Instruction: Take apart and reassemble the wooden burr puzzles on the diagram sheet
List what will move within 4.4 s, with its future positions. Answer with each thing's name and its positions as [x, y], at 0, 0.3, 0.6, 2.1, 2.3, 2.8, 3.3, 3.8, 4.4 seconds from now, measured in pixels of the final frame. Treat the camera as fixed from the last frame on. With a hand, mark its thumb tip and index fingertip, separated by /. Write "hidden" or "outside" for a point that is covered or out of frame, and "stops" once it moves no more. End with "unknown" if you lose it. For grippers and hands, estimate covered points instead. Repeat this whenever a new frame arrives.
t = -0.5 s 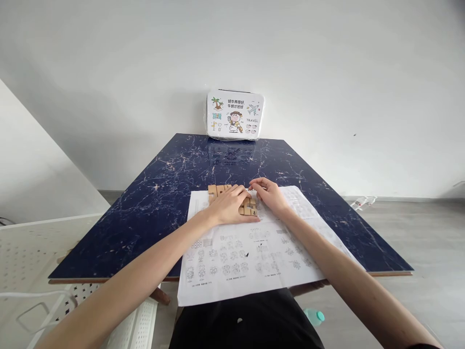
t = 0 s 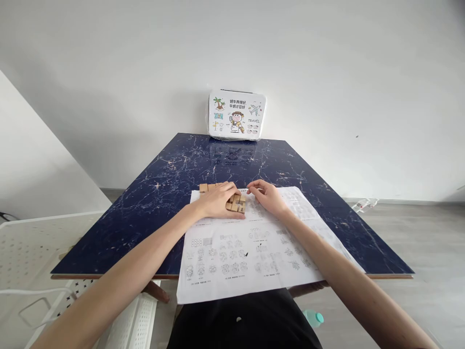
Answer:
notched wooden puzzle bar: [222, 198] [228, 201] [227, 201] [232, 179] [233, 178] [239, 180] stops
notched wooden puzzle bar: [241, 205] [242, 205] [242, 205] [251, 184] [252, 181] [247, 176] [244, 179] [241, 185] [241, 187]
left hand: [246, 220]/[242, 197] [235, 216]/[235, 196] [232, 216]/[233, 196] [229, 173]/[238, 180] [230, 172]/[233, 182] [240, 181]/[238, 189] [242, 187]/[244, 187] [243, 194]/[243, 175] [245, 198]/[246, 181]
right hand: [249, 187]/[248, 189] [245, 190]/[245, 193] [243, 194]/[243, 194] [252, 179]/[251, 188] [256, 176]/[257, 191] [251, 183]/[253, 191] [247, 186]/[247, 187] [244, 190]/[246, 189] [245, 186]/[248, 194]

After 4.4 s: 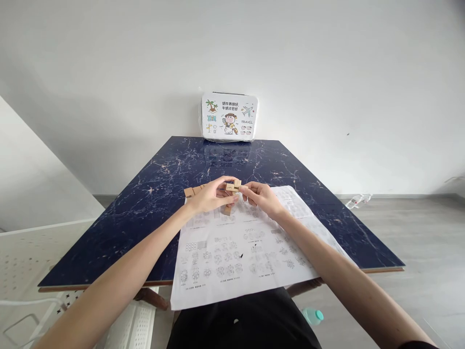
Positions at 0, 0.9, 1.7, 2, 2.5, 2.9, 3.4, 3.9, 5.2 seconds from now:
notched wooden puzzle bar: [233, 184] [236, 186] [220, 170] [219, 171] [225, 175] [231, 178] [233, 180] [231, 179] [232, 191]
notched wooden puzzle bar: [235, 189] [241, 189] [221, 175] [220, 176] [227, 180] [232, 184] [234, 188] [232, 187] [234, 200]
notched wooden puzzle bar: [228, 207] [228, 207] [228, 207] [229, 205] [245, 181] [248, 188] [246, 191] [242, 189] [239, 195]
left hand: [239, 200]/[240, 183] [242, 203]/[241, 179] [231, 181]/[221, 168] [229, 180]/[220, 169] [235, 187]/[226, 170] [240, 193]/[233, 174] [241, 196]/[234, 175] [238, 194]/[232, 174] [239, 206]/[239, 189]
right hand: [239, 188]/[242, 195] [245, 181]/[250, 194] [236, 191]/[239, 191] [228, 213]/[227, 196] [251, 177]/[245, 180] [250, 174]/[243, 188] [245, 181]/[241, 189] [243, 182]/[237, 191] [236, 197]/[239, 197]

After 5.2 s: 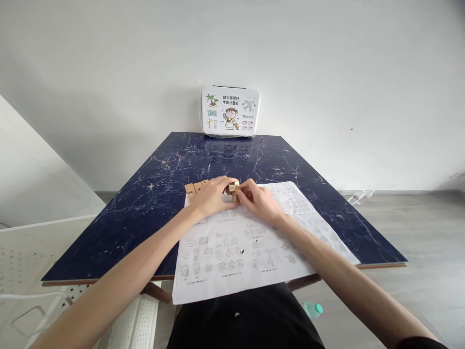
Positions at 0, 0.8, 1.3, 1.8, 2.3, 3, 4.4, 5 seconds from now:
notched wooden puzzle bar: [232, 187] [234, 184] [250, 172] [275, 175] stops
notched wooden puzzle bar: [235, 196] [237, 188] [248, 169] [271, 172] stops
notched wooden puzzle bar: [239, 191] [241, 185] [254, 177] [276, 178] stops
flat wooden piece with closed slot: [205, 183] [205, 183] [205, 183] [205, 183] hidden hidden hidden [225, 193]
left hand: [240, 202]/[239, 185] [242, 198]/[241, 176] [238, 185]/[232, 167] [238, 189]/[235, 177] [221, 184]/[213, 176] [226, 185]/[211, 175] [236, 197]/[227, 180] [239, 198]/[234, 182]
right hand: [236, 193]/[240, 193] [244, 179]/[248, 193] [254, 169]/[256, 181] [261, 171]/[266, 177] [250, 176]/[255, 181] [247, 178]/[254, 184] stops

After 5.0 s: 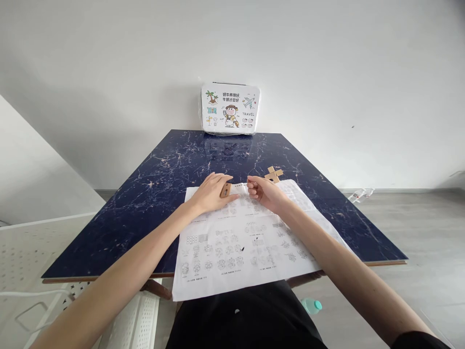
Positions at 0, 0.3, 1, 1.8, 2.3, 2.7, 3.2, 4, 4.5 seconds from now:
flat wooden piece with C-shaped notch: hidden hidden hidden [209, 207] [212, 200] [213, 198] [210, 188] [214, 172] [227, 178]
flat wooden piece with side-notched slot: hidden [217, 197] [221, 209] [223, 201] stops
flat wooden piece with closed slot: [225, 191] [225, 193] [234, 199] [231, 201] [234, 198] [234, 197] [235, 193] [238, 184] [239, 178]
left hand: [239, 196]/[234, 180] [219, 179]/[219, 176] [234, 191]/[237, 185] [227, 181]/[222, 192] [223, 178]/[222, 187] [208, 216]/[223, 187] [211, 205]/[215, 180] [217, 184]/[214, 170] [223, 174]/[224, 176]
right hand: [246, 176]/[253, 184] [246, 177]/[254, 184] [244, 177]/[251, 185] [232, 195]/[237, 193] [228, 207]/[232, 189] [228, 208]/[231, 189] [230, 200]/[237, 185] [232, 192]/[243, 179] [234, 190]/[242, 173]

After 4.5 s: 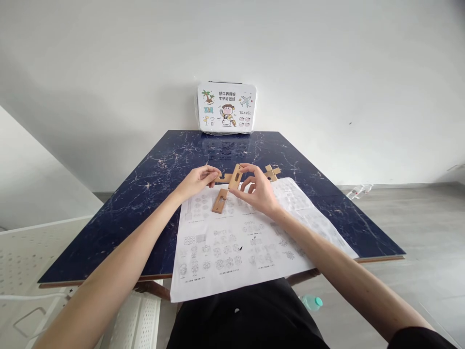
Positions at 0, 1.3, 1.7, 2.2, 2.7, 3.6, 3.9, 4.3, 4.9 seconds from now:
flat wooden piece with C-shaped notch: [224, 178] [226, 176] [224, 179] [226, 180] [227, 182] [232, 182] [234, 186] [238, 189] [238, 187]
flat wooden piece with closed slot: [236, 177] [236, 173] [234, 179] [234, 180] [232, 182] [231, 184] [229, 188] [234, 190] [236, 188]
left hand: [221, 174]/[221, 176] [220, 172]/[222, 174] [220, 174]/[221, 176] [223, 176]/[223, 179] [223, 177]/[223, 179] [225, 177]/[226, 180] [228, 179]/[228, 185] [232, 181]/[232, 185] [233, 180]/[232, 182]
right hand: [232, 190]/[239, 173] [235, 187]/[237, 160] [233, 195]/[233, 164] [232, 194]/[233, 164] [230, 195]/[230, 167] [228, 195]/[229, 169] [228, 201]/[225, 173] [226, 202]/[226, 173] [228, 198]/[228, 170]

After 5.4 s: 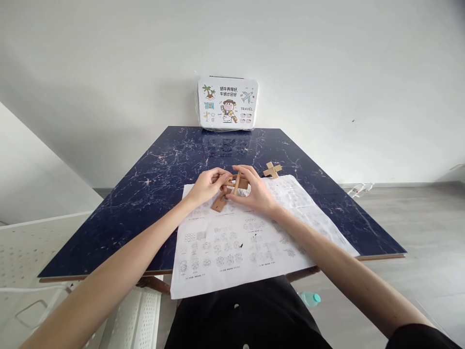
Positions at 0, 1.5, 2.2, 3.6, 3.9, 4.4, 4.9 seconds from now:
flat wooden piece with C-shaped notch: [238, 183] [237, 181] [226, 177] [231, 186] [237, 187] stops
flat wooden piece with side-notched slot: [220, 202] [220, 202] [222, 200] [237, 178] [240, 176] [246, 179] [247, 178]
flat wooden piece with closed slot: [237, 183] [234, 179] [224, 175] [225, 190] [231, 193] [236, 192] [237, 193]
left hand: [232, 176]/[232, 178] [230, 172]/[229, 175] [217, 164]/[219, 168] [227, 171]/[225, 174] [231, 176]/[227, 176] [234, 181]/[231, 179] [235, 182]/[231, 180]
right hand: [228, 196]/[230, 168] [227, 196]/[234, 161] [225, 205]/[230, 194] [245, 168]/[245, 180] [248, 164]/[252, 178] [249, 164]/[255, 176] [248, 166]/[256, 178]

